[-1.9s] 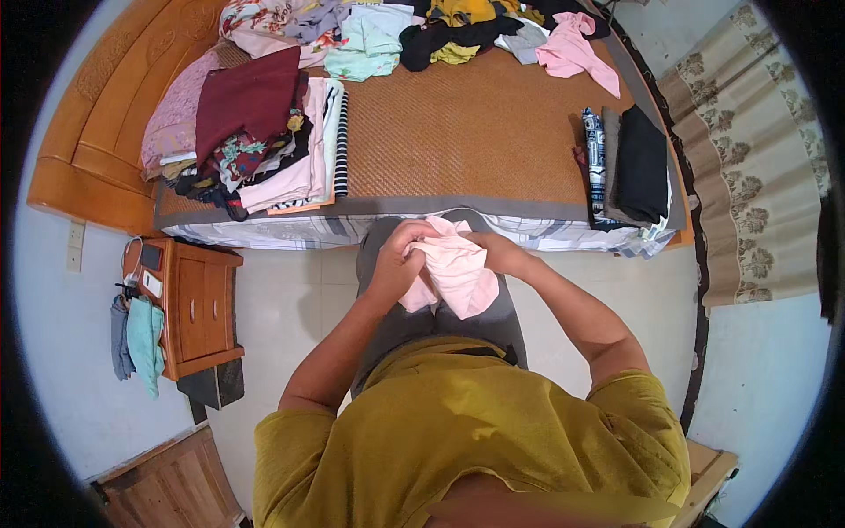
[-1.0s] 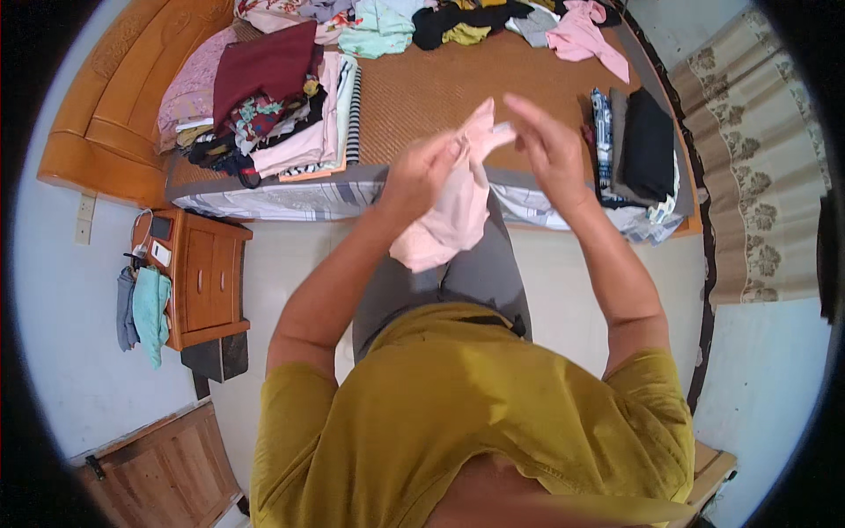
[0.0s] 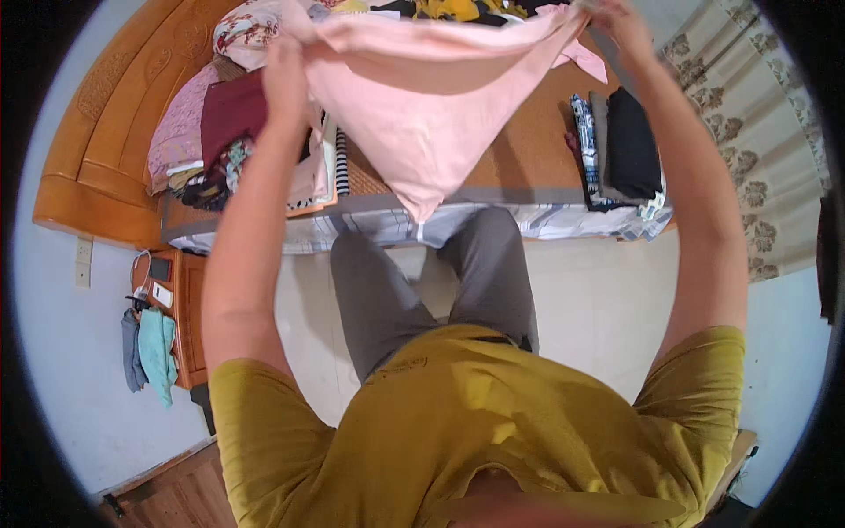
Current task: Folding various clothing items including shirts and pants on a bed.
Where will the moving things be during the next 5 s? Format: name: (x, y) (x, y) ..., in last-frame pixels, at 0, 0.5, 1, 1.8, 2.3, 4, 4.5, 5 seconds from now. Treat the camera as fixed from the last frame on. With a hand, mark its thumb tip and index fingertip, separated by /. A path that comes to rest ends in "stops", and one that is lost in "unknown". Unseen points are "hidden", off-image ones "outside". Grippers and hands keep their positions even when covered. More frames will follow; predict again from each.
pale pink shirt: (425, 103) (425, 168) stops
yellow-green garment: (445, 53) (445, 53) (437, 65) (430, 97) stops
black garment: (428, 40) (428, 40) (424, 57) (391, 110) stops
mint green printed garment: (358, 51) (358, 51) (358, 51) (358, 51) (342, 69) (540, 66) (534, 149) (534, 149)
yellow and black plaid shirt: (456, 9) (456, 9) (456, 9) (456, 9) (456, 9) (456, 9) (474, 15) (481, 48)
left hand: (297, 42)/(306, 38) (392, 162)/(382, 141) stops
right hand: (593, 7)/outside (481, 68)/(484, 53) (452, 66)/(454, 61) (409, 52)/(408, 48) (379, 69)/(379, 72) (493, 11)/(489, 9) (447, 31)/(439, 22) (509, 82)/(512, 80)

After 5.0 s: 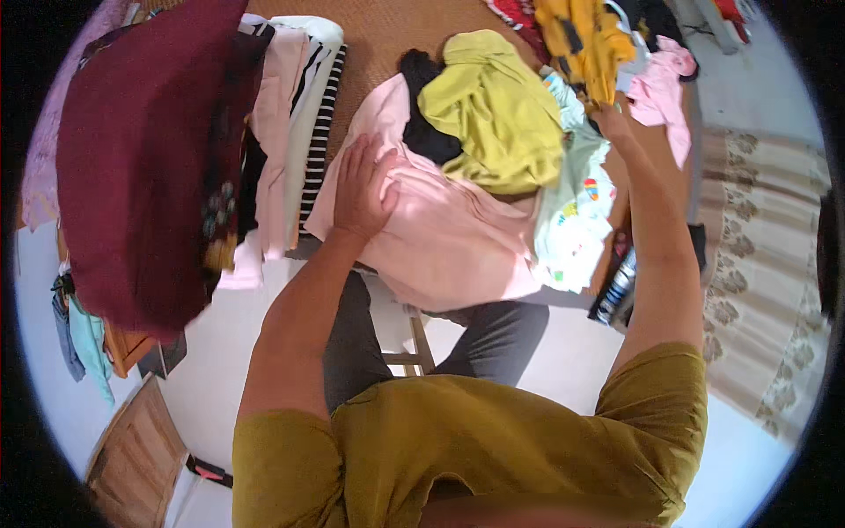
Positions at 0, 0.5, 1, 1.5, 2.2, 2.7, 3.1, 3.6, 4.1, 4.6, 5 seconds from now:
yellow and black plaid shirt: (582, 46) (707, 220) outside outside (408, 399) (427, 445) (432, 462) (435, 471) (444, 452) (446, 443) (436, 478)
left hand: (396, 183)/(395, 153) (420, 222)/(420, 192) (579, 429)/(600, 393) unknown
right hand: (592, 112)/(595, 107) (793, 250)/(795, 234) unknown

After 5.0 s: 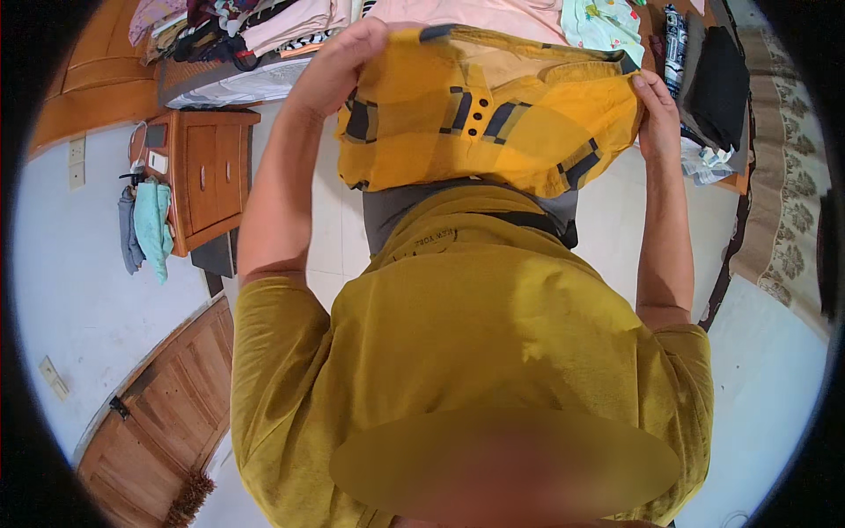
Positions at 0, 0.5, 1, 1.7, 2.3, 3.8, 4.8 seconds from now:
yellow and black plaid shirt: (488, 119) (512, 138) (491, 112) (485, 97) (488, 94) (544, 115) (427, 180)
left hand: (383, 35)/(391, 48) (441, 164)/(433, 158) (354, 51)/(357, 39) outside (384, 6)/(390, 6) (547, 76)/(552, 58) (343, 259)/(333, 277)
right hand: (637, 78)/(630, 73) (637, 80)/(631, 72) (644, 77)/(638, 70) (642, 74)/(634, 68) (641, 69)/(630, 66) (558, 72)/(565, 68) (525, 160)/(515, 158)

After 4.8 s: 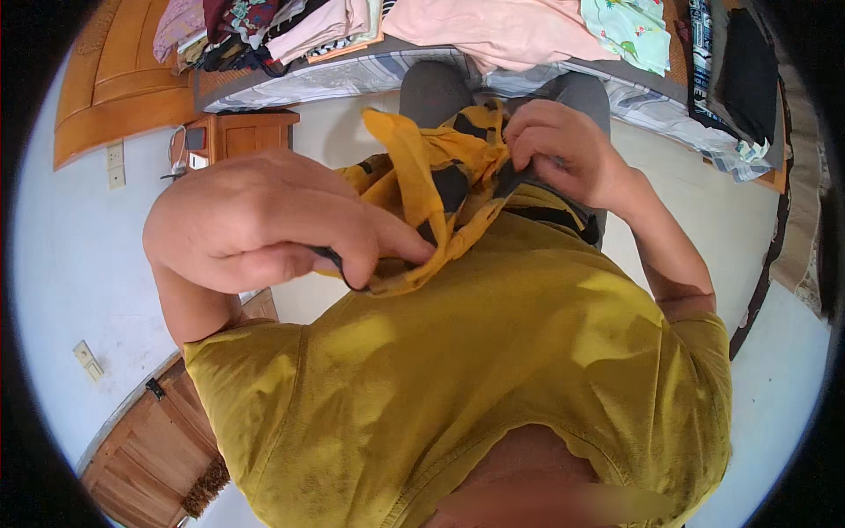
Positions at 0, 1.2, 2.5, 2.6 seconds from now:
yellow and black plaid shirt: (429, 185) (376, 129) (367, 125) (367, 119)
left hand: (334, 260)/(333, 275) (195, 132)/(211, 82) unknown
right hand: (541, 160)/(529, 158) (515, 156)/(536, 131) (530, 143)/(522, 127) (527, 139)/(518, 124)

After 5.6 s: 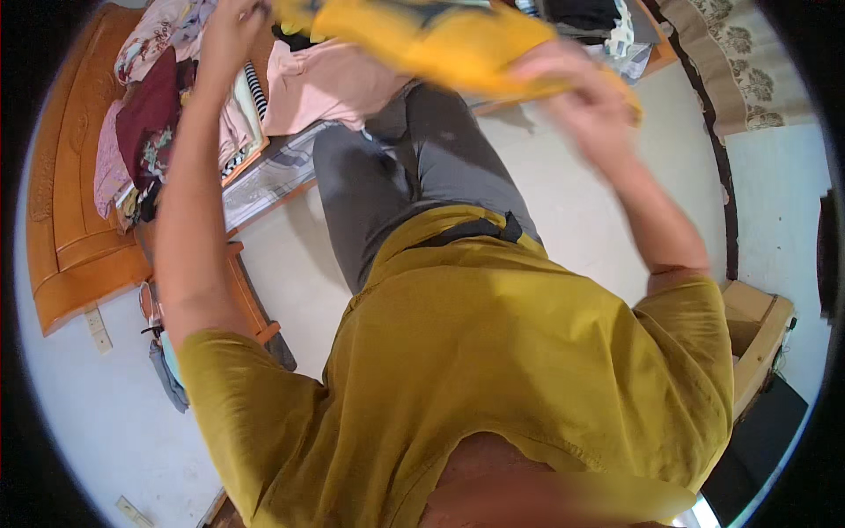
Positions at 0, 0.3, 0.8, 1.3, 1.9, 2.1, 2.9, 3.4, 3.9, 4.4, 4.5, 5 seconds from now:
yellow and black plaid shirt: (442, 46) (377, 139) (374, 152) (370, 145) (301, 163) (296, 114) (381, 178) (372, 175) (386, 174) (384, 169) (372, 173) (382, 173)
left hand: (261, 4)/outside (263, 140)/(268, 130) (299, 218)/(283, 205) (326, 225)/(321, 207) (196, 187)/(199, 177) (151, 147)/(152, 137) (328, 284)/(332, 269) (308, 225)/(324, 220) (333, 256)/(345, 262) (305, 238)/(315, 229) (283, 231)/(291, 220) (276, 252)/(279, 242)
right hand: (556, 89)/(538, 71) (394, 223)/(379, 219) (349, 261)/(343, 264) (342, 221)/(320, 204) (500, 88)/(491, 76) outside (457, 168)/(447, 162) (380, 206)/(377, 201) (395, 196)/(403, 188) (376, 227)/(355, 202) (370, 229)/(349, 200) (355, 247)/(339, 227)

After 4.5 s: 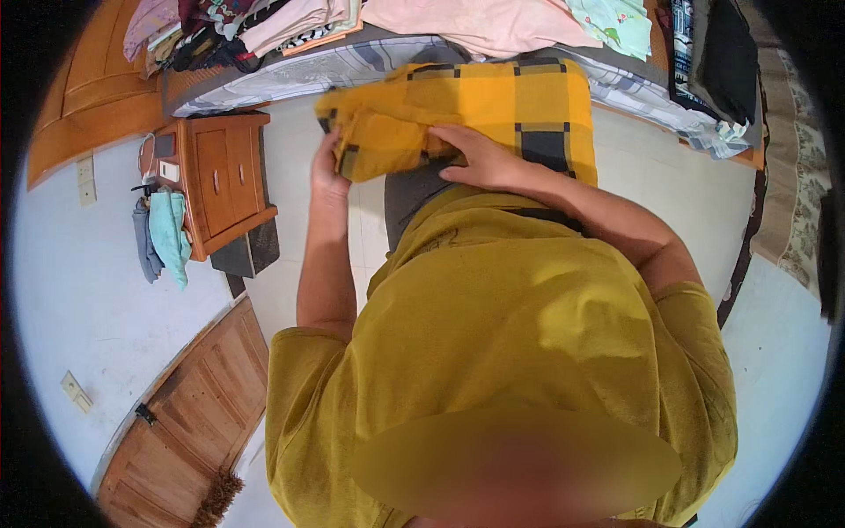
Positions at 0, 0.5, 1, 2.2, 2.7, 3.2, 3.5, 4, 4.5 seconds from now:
yellow and black plaid shirt: (469, 114) (476, 117) (506, 116) (501, 121) (505, 117) (528, 65) (495, 117) (552, 119) (564, 116)
left hand: (337, 129)/(349, 120) (320, 149)/(326, 138) (485, 128)/(488, 111) (420, 125)/(411, 122) (423, 93)/(431, 95) (372, 32)/(383, 26) (379, 114)/(380, 100) (516, 96)/(514, 67) (599, 162)/(608, 152)
right hand: (445, 173)/(434, 131) (420, 184)/(408, 153) (440, 206)/(429, 183) (569, 66)/(566, 60) (598, 160)/(575, 174) (665, 107)/(648, 100) (605, 156)/(605, 147) (509, 123)/(496, 110) (573, 191)/(557, 195)

